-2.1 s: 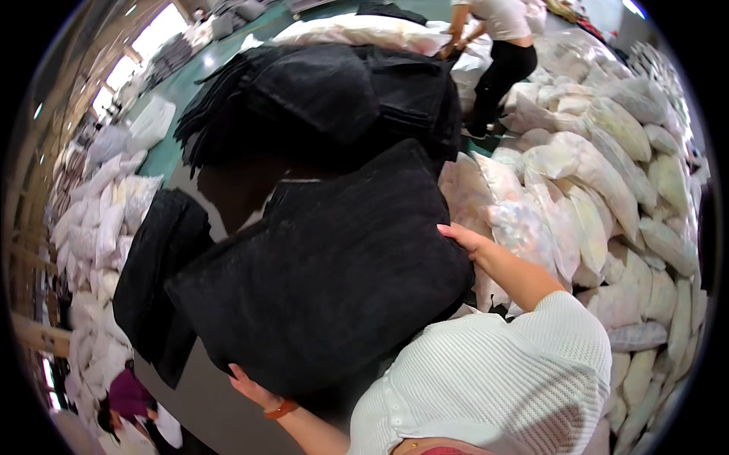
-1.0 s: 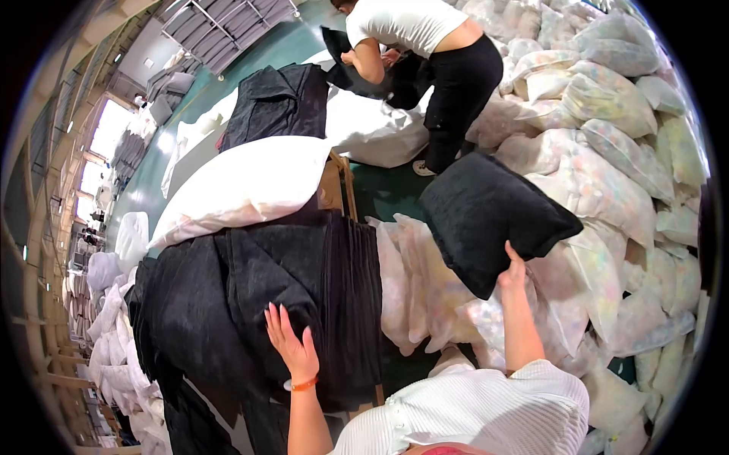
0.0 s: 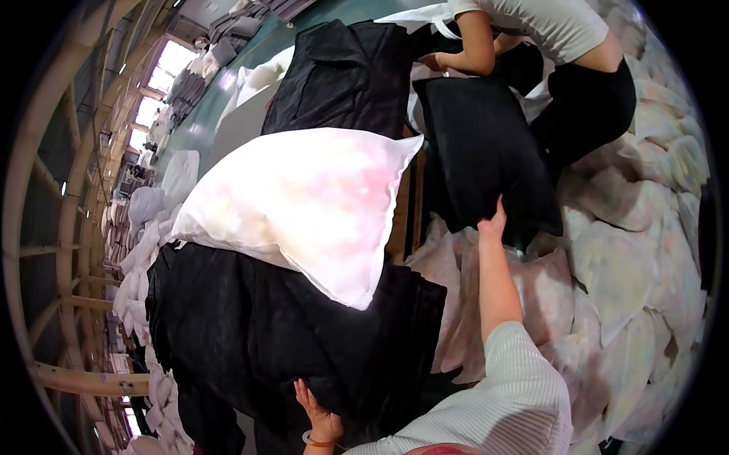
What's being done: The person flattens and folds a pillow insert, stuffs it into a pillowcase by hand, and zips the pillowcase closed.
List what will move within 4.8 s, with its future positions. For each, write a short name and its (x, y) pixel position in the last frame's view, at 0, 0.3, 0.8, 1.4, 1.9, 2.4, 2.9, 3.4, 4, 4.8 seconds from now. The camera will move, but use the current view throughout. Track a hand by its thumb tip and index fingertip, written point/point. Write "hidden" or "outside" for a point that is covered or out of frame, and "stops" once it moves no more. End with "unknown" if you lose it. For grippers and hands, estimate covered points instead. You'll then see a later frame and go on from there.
stuffed black pillow: (484, 154) (484, 162) (488, 187) (491, 130) (394, 152) hidden hidden hidden hidden hidden
white pillow insert with colorful filling: (552, 350) (552, 350) (552, 350) (552, 350) (552, 350) (552, 350) (513, 436) (522, 411) outside outside
right hand: (501, 192)/(489, 186) (495, 198)/(484, 193) (502, 225)/(491, 219) (519, 175)/(506, 168) (404, 219)/(376, 200) (493, 404)/(491, 399) (537, 409)/(548, 403) (541, 389)/(546, 388) outside outside

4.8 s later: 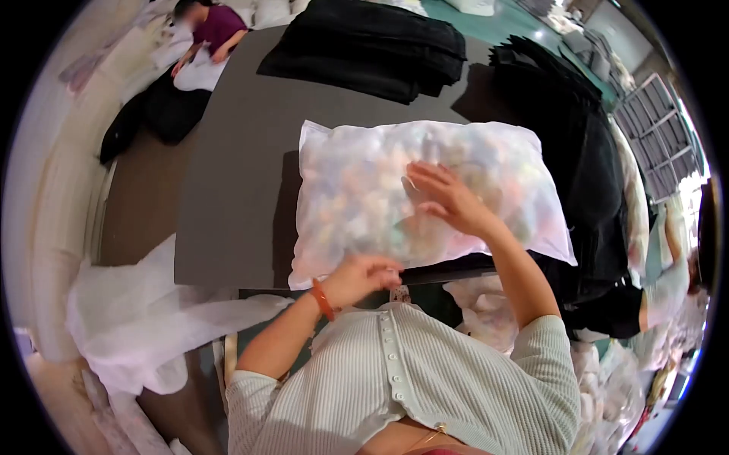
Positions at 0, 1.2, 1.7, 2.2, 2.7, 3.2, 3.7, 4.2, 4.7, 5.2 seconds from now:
white pillow insert with colorful filling: (424, 196) (551, 190) (538, 199) (508, 167) (503, 192) (510, 197) (507, 203) (530, 206) (493, 197) (455, 187)
left hand: (393, 276)/(399, 271) (413, 177)/(408, 149) (520, 174)/(519, 166) (503, 182)/(501, 153) (498, 194)/(501, 172) (491, 223)/(503, 204) (496, 212)/(511, 183) (485, 211)/(500, 177) (473, 170)/(467, 141) (466, 190)/(462, 151)
right hand: (422, 205)/(410, 174) (476, 195)/(474, 176) (535, 222)/(524, 208) (507, 183)/(490, 173) (534, 229)/(521, 216) (511, 220)/(501, 207) (525, 233)/(498, 221) (503, 233)/(495, 224) (521, 204)/(521, 188) (462, 176)/(474, 151)

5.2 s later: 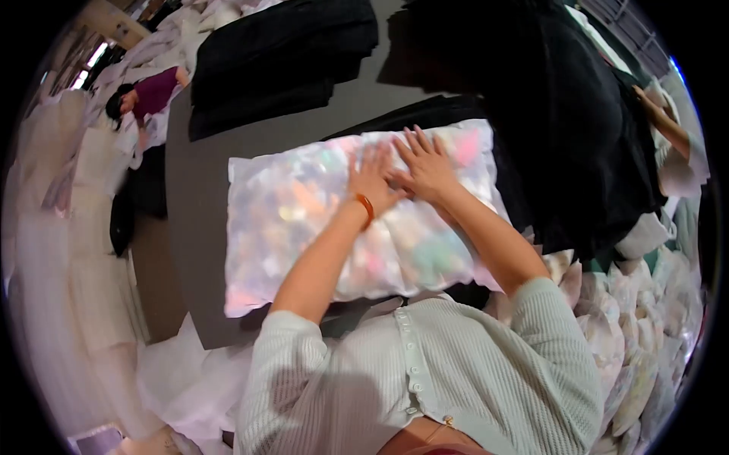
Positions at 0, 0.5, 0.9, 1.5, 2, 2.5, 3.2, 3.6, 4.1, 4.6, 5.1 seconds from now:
white pillow insert with colorful filling: (364, 216) (347, 229) (333, 230) (331, 223) (371, 222) (357, 210) (331, 229) (330, 243) (349, 226) (383, 210) (382, 200)
left hand: (406, 189)/(385, 145) (309, 213)/(283, 186) (307, 190)/(285, 169) (281, 244)/(256, 223) (270, 218)/(247, 197) (332, 196)/(312, 168) (279, 309)/(269, 283) (280, 290)/(280, 279) (239, 238)/(248, 231) (374, 234)/(361, 175) (398, 271)/(403, 228)
right hand: (395, 175)/(399, 138) (406, 222)/(403, 184) (405, 191)/(399, 158) (341, 249)/(328, 210) (349, 210)/(337, 176) (406, 183)/(408, 150) (251, 204)/(239, 179) (277, 276)/(267, 244) (470, 136)/(491, 121) (382, 192)/(401, 139) (390, 193)/(403, 178)

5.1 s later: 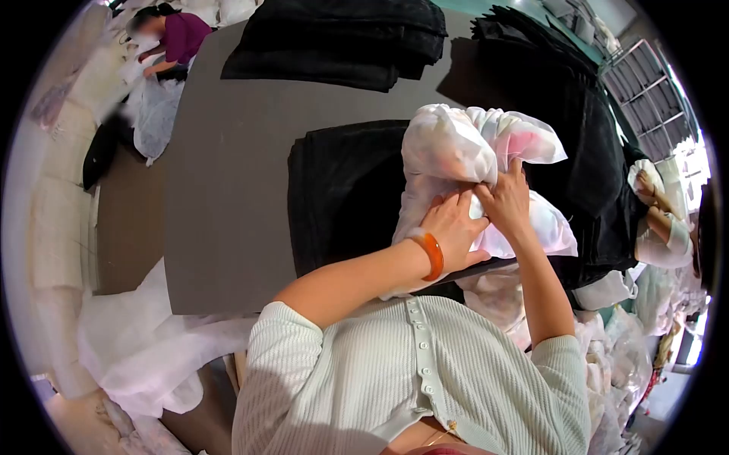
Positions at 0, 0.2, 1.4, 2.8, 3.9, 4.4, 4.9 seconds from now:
white pillow insert with colorful filling: (473, 188) (481, 193) (448, 195) (458, 214) (444, 209) (473, 208) (458, 210)
black pillowcase: (353, 199) (353, 199) (358, 189) (491, 138) (459, 141) (466, 131) (448, 131)
left hand: (479, 252)/(491, 215) (446, 203)/(456, 184) (416, 115)/(419, 104) (524, 166)/(519, 159) (391, 128)/(387, 122) (405, 128)/(404, 122) (362, 138)/(361, 134)
right hand: (477, 184)/(487, 176) (512, 182)/(508, 179) (443, 179)/(453, 174) (487, 138)/(502, 130) (497, 171)/(503, 152) (403, 192)/(416, 163) (409, 174)/(420, 155)

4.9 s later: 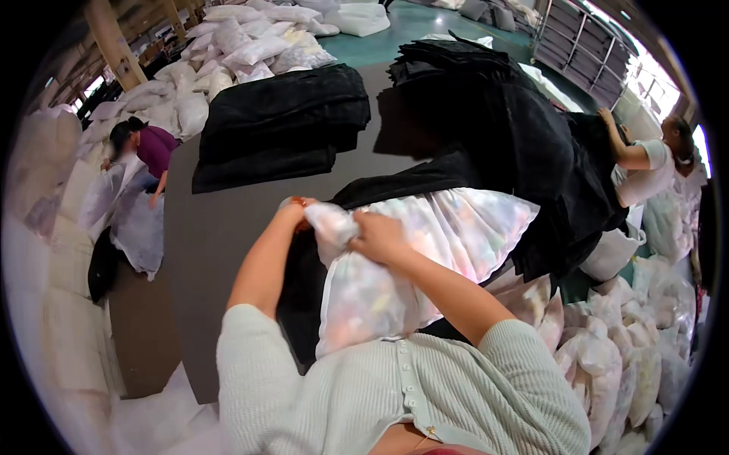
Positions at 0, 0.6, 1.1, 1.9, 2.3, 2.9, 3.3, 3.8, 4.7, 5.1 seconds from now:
white pillow insert with colorful filling: (404, 256) (422, 248) (400, 259) (412, 236) (450, 230) (465, 209) (442, 206) (439, 204) (411, 245) (423, 244)
black pillowcase: (387, 188) (376, 198) (338, 209) (373, 195) (433, 180) (433, 180) (431, 258) (439, 251) (463, 192) (468, 182)
left hand: (316, 221)/(316, 217) (364, 234)/(357, 226) (343, 233)/(334, 233) (317, 249)/(312, 241) (440, 252)/(455, 233) (488, 206)/(503, 171) (445, 176)/(461, 155) (438, 179)/(466, 165) (476, 258)/(484, 253) (464, 242)/(475, 232)
right hand: (351, 242)/(356, 222) (347, 236)/(348, 225) (329, 263)/(329, 257) (428, 209)/(418, 194) (511, 215)/(511, 214) (512, 209)/(499, 189) (439, 222)/(433, 214) (449, 229)/(448, 224) (469, 253)/(478, 253) (483, 253)/(487, 248)

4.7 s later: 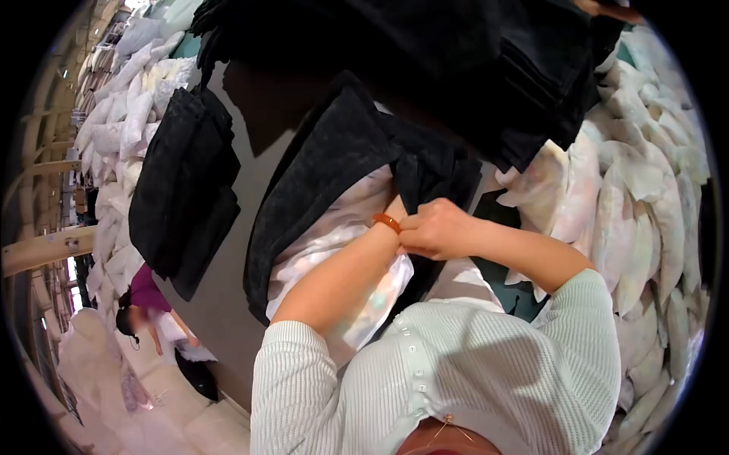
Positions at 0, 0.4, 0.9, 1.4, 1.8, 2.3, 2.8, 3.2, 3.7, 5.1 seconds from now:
white pillow insert with colorful filling: (342, 262) (340, 281) (299, 290) (293, 280) (301, 279) (304, 293) (280, 348) (266, 350) (264, 345) (292, 291)
black pillowcase: (347, 159) (324, 177) (372, 306) (369, 274) (369, 294) (321, 335) (342, 338) (315, 365) (309, 364) (278, 363)
left hand: (432, 210)/(440, 194) (387, 242)/(396, 211) (317, 307)/(336, 291) (293, 281)/(314, 266) (326, 286)/(358, 269) (353, 321)/(363, 285) (307, 375)/(310, 370) (315, 348)/(307, 345) (324, 333)/(309, 337) (262, 338)/(262, 345)
right hand: (403, 251)/(416, 241) (425, 233)/(425, 226) (377, 313)/(359, 311) (357, 289)/(360, 284) (345, 357)/(351, 344) (337, 365)/(328, 354) (298, 366)/(264, 377) (262, 349)/(232, 348) (265, 342)/(233, 342) (317, 335)/(315, 335)

